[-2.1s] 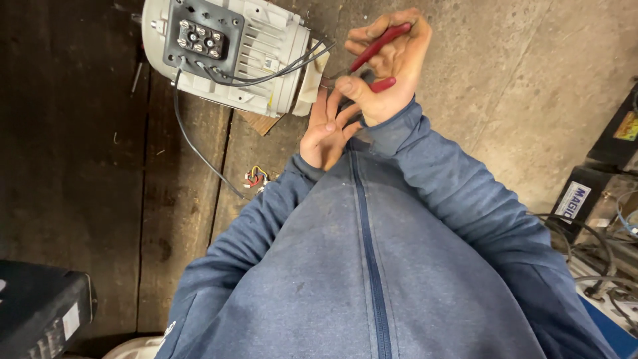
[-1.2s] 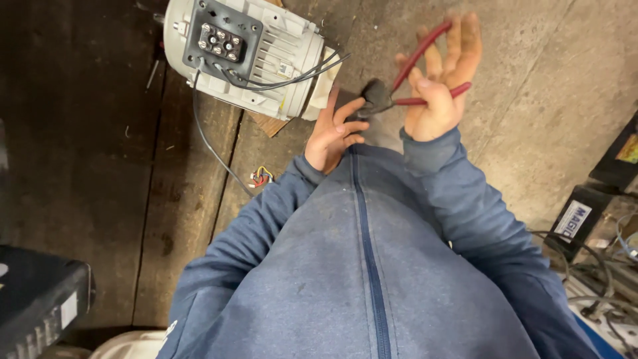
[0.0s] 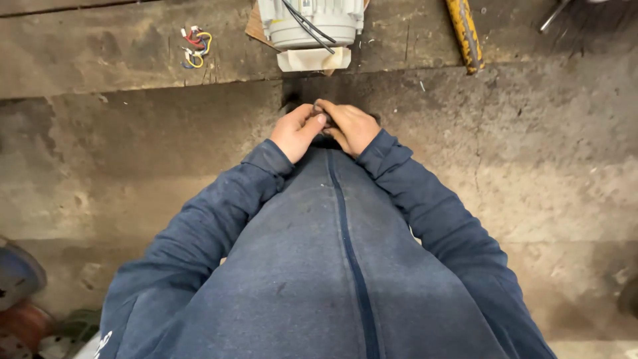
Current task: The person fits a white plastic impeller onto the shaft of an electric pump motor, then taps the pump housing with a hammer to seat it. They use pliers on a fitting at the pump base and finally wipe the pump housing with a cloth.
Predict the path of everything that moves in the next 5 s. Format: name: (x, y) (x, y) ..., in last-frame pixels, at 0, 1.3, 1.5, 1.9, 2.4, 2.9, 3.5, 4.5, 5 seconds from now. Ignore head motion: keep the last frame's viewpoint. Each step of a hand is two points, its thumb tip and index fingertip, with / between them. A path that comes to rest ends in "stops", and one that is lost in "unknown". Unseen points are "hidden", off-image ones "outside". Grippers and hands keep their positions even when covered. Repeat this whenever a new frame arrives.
small metal clip: (319, 110) (321, 83) (322, 83) (321, 82) (321, 84) (321, 83) (318, 82) (318, 81) (312, 87)
left hand: (321, 116)/(324, 113) (315, 91)/(313, 82) stops
right hand: (328, 130)/(323, 100) (316, 97)/(320, 90) (318, 96)/(321, 91) (318, 96)/(324, 92) (317, 96)/(321, 92) (316, 96)/(320, 91) (313, 95)/(316, 89) (310, 92)/(317, 93) (305, 97)/(315, 96)

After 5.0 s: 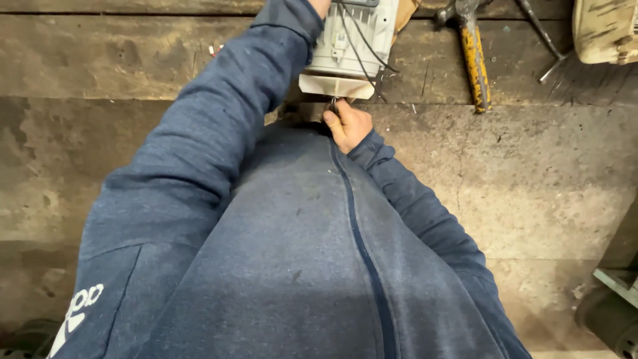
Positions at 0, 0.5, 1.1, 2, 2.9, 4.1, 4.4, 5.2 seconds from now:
small metal clip: (333, 103) (335, 106) (332, 105) (331, 99) (329, 97) (356, 123) (361, 125) (362, 120)
right hand: (326, 113)/(334, 111) (328, 117)/(335, 113) (325, 117)/(332, 114) (323, 107)/(327, 107) (324, 107)/(330, 106) (348, 133)/(353, 132) (352, 134)/(356, 134) (352, 129)/(355, 129)

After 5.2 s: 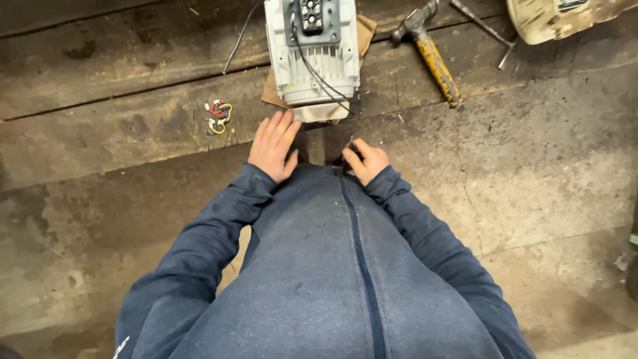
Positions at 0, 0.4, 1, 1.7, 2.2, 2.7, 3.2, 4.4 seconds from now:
light grey electric motor with white impeller: (313, 54) (313, 54) (313, 54) (313, 54) (371, 8) outside (361, 18) (315, 45)
left hand: (295, 151)/(299, 122) (314, 166)/(317, 143) (269, 150)/(271, 140) (200, 25)/(195, 1) (297, 54)/outside (302, 41)/outside (290, 57)/(261, 23) (265, 69)/(246, 46)
right hand: (345, 151)/(348, 151) (339, 154)/(340, 154) (293, 167)/(290, 145) (300, 149)/(304, 137) (427, 87)/(429, 82) outside outside outside

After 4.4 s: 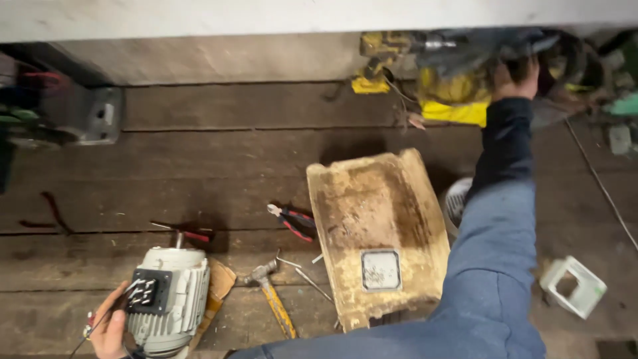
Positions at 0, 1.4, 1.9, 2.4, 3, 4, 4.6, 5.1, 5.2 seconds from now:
light grey electric motor with white impeller: (167, 299) (146, 316) (146, 316) (145, 306) (152, 307) (159, 301) stops
light blue cloth: (493, 50) outside outside outside outside outside outside outside outside
left hand: (119, 314)/(117, 291) outside outside outside outside outside stops
right hand: (497, 69)/(519, 53) outside outside outside outside outside outside outside outside

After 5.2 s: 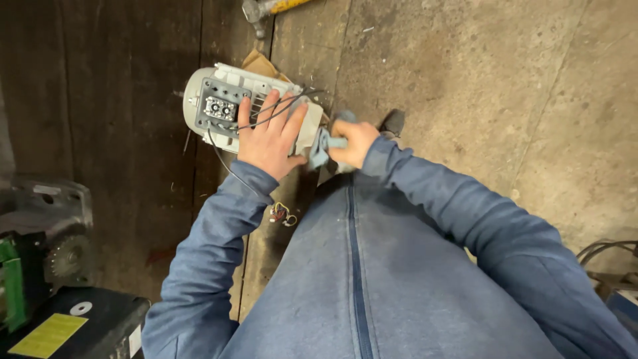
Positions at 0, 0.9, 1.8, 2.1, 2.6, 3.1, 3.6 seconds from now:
light blue cloth: (327, 145) (344, 98) (311, 169) (309, 163) (314, 132) (321, 119) (332, 121)
left hand: (302, 160)/(303, 101) (306, 171)/(308, 105) (298, 127)/(304, 113) (297, 127)/(302, 119) (302, 167)/(301, 105) (301, 159)/(303, 107) (299, 149)/(303, 103)
right hand: (333, 144)/(339, 133) (324, 160)/(314, 155) (311, 165)/(305, 155) (320, 161)/(311, 151) (314, 138)/(318, 119) (323, 107)/(330, 89) (328, 121)/(332, 102)

